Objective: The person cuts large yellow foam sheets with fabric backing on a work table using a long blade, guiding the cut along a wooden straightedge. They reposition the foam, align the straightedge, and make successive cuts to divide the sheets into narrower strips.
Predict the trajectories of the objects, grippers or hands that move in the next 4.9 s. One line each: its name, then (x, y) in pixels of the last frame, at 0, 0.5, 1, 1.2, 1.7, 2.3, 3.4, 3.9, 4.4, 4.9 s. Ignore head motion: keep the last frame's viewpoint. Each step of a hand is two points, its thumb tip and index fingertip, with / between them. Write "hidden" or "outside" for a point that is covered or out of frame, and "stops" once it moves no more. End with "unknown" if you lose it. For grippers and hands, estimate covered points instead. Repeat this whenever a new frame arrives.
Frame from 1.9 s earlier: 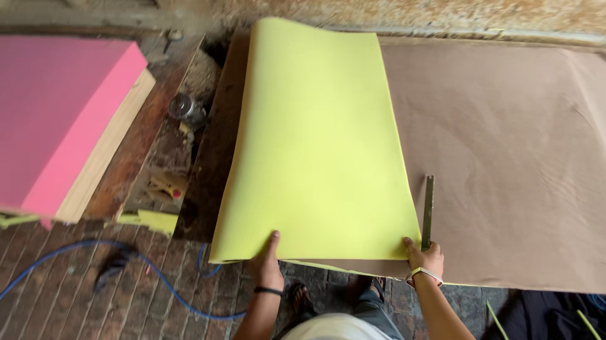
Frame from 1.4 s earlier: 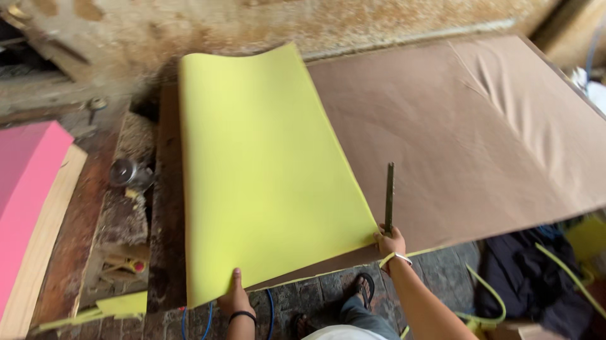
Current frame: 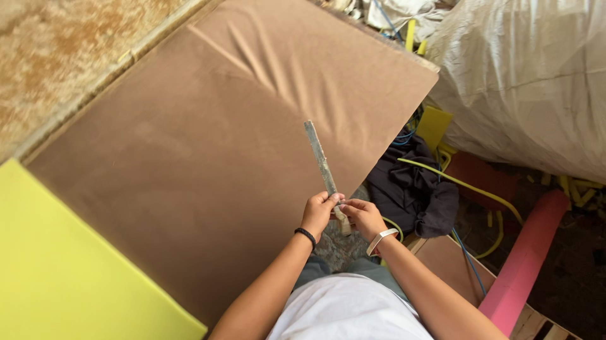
long metal blade with taped handle: (328, 178) (296, 150) (271, 179) (246, 192) (181, 236) (230, 170) (247, 97) (243, 98) (204, 147) (195, 198)
brown fabric with beige backing: (223, 151) (232, 142) (238, 134) (224, 138) (205, 160) (213, 168) (219, 171) (216, 164) (214, 158) (214, 158)
left hand: (336, 196)/(342, 199) (301, 170)/(308, 170) (278, 194)/(284, 192) (259, 196)/(262, 204) (217, 234)/(210, 245) (248, 190)/(256, 186) (184, 197)/(181, 210) (211, 210)/(208, 218) (217, 247)/(212, 246) (219, 301)/(213, 304)
right hand: (343, 206)/(337, 206) (380, 134)/(388, 135) (377, 92)/(382, 87) (311, 106)/(305, 106) (246, 212)/(237, 212) (276, 191)/(275, 186) (273, 133)/(271, 135) (269, 131)/(267, 133) (242, 168)/(239, 162) (248, 220)/(235, 200)

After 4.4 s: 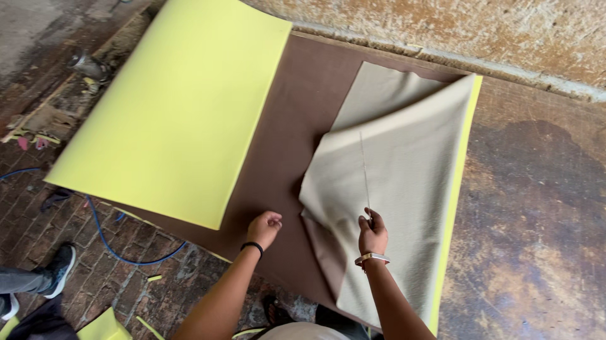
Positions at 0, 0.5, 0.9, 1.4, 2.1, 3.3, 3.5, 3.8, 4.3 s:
long metal blade with taped handle: (365, 179) (316, 192) (318, 191) (322, 190) (309, 180) (309, 180) (309, 180) (302, 169) (279, 152)
folded yellow foam sheet: (175, 113) (175, 113) (185, 117) (204, 131) (196, 134) (181, 113) (188, 113) (192, 124) (203, 115)
brown fabric with beige backing: (360, 184) (360, 184) (360, 174) (376, 180) (370, 181) (351, 167) (352, 164) (354, 155) (354, 155)
left hand: (281, 222)/(281, 217) (238, 246)/(234, 240) (211, 202)/(220, 217) (226, 242)/(229, 243) (160, 207)/(160, 203) (147, 198)/(135, 209) (158, 196)/(144, 208) (178, 199)/(171, 204) (219, 221)/(220, 224)
right hand: (361, 216)/(365, 209) (314, 242)/(327, 220) (319, 235)/(334, 217) (324, 225)/(335, 219) (417, 215)/(471, 218) (415, 201)/(444, 188) (409, 204)/(438, 184) (304, 206)/(319, 201) (279, 189)/(285, 188)

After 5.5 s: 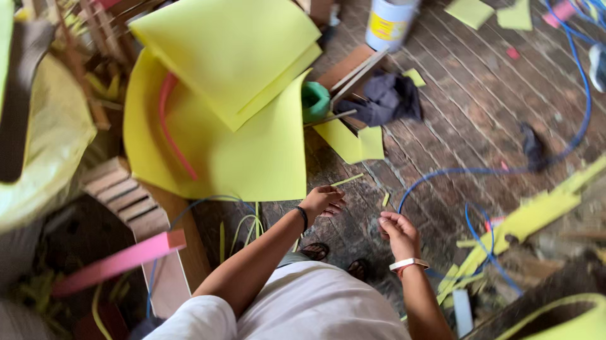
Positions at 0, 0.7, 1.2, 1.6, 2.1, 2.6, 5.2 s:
large yellow foam sheet with curved cutout: (223, 146) (223, 146) (223, 146) (223, 146) (234, 153) (212, 136) outside
left hand: (341, 192)/(342, 196) (273, 169)/(278, 169) (267, 125)/(272, 127) (256, 146)/(260, 150) (293, 195)/(294, 197) (295, 206)/(296, 207) unknown
right hand: (383, 219)/(384, 214) (317, 168)/(316, 165) (311, 140)/(312, 139) (302, 145)/(303, 144) (285, 147)/(298, 145) (237, 106)/(244, 109) unknown

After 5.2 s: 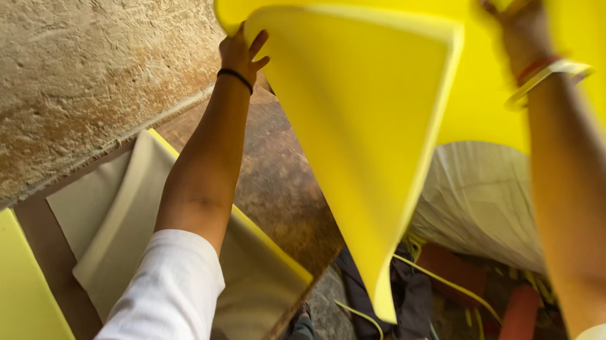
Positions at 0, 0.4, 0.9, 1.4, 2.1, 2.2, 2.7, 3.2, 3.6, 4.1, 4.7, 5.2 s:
large yellow foam sheet with curved cutout: (398, 104) (340, 157) (313, 143) (290, 145) (286, 144) (283, 142) (289, 154) (286, 149) (288, 150) (294, 144) (288, 148) (288, 148)
left hand: outside (227, 190)/(244, 187) (271, 173)/(268, 175) (255, 223)/(234, 234) (266, 240)/(247, 243) (275, 249)/(253, 252) (277, 259)/(264, 265) (274, 268)/(265, 274) (283, 267)/(268, 264) (288, 267)/(276, 259) (243, 260)/(235, 257) (191, 335)/(183, 337)
right hand: outside (287, 188)/(296, 176) (335, 168)/(338, 165) (319, 211)/(313, 193) (304, 237)/(293, 225) (307, 229)/(299, 221) (359, 183)/(375, 174) (360, 194)/(362, 191) (356, 193)/(361, 187) (333, 205)/(330, 203) (273, 233)/(268, 230) (220, 288)/(212, 289)

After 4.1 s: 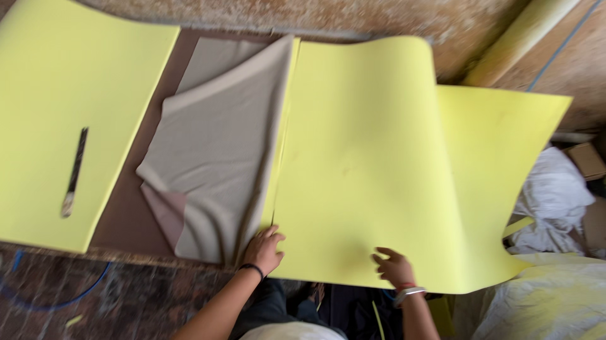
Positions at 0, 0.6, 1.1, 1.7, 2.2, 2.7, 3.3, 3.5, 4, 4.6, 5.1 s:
left hand: (283, 253)/(283, 237) (258, 212)/(258, 204) (184, 220)/(182, 215) (70, 295)/(71, 290) outside outside outside outside outside outside outside
right hand: (373, 255)/(375, 248) (297, 219)/(300, 211) (228, 212)/(226, 206) (131, 258)/(126, 255) (33, 307)/(31, 308) outside outside outside outside outside outside

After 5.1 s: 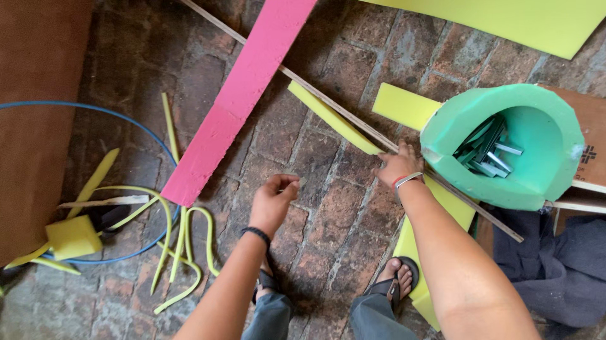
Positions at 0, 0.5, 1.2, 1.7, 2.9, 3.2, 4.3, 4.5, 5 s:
long wooden straightedge: (350, 117) (352, 165) outside outside outside outside outside outside outside
left hand: (298, 183)/(299, 180) (290, 232)/(290, 227) outside outside outside outside outside outside outside
right hand: (372, 169)/(379, 149) (400, 224)/(399, 220) outside outside outside outside outside outside outside

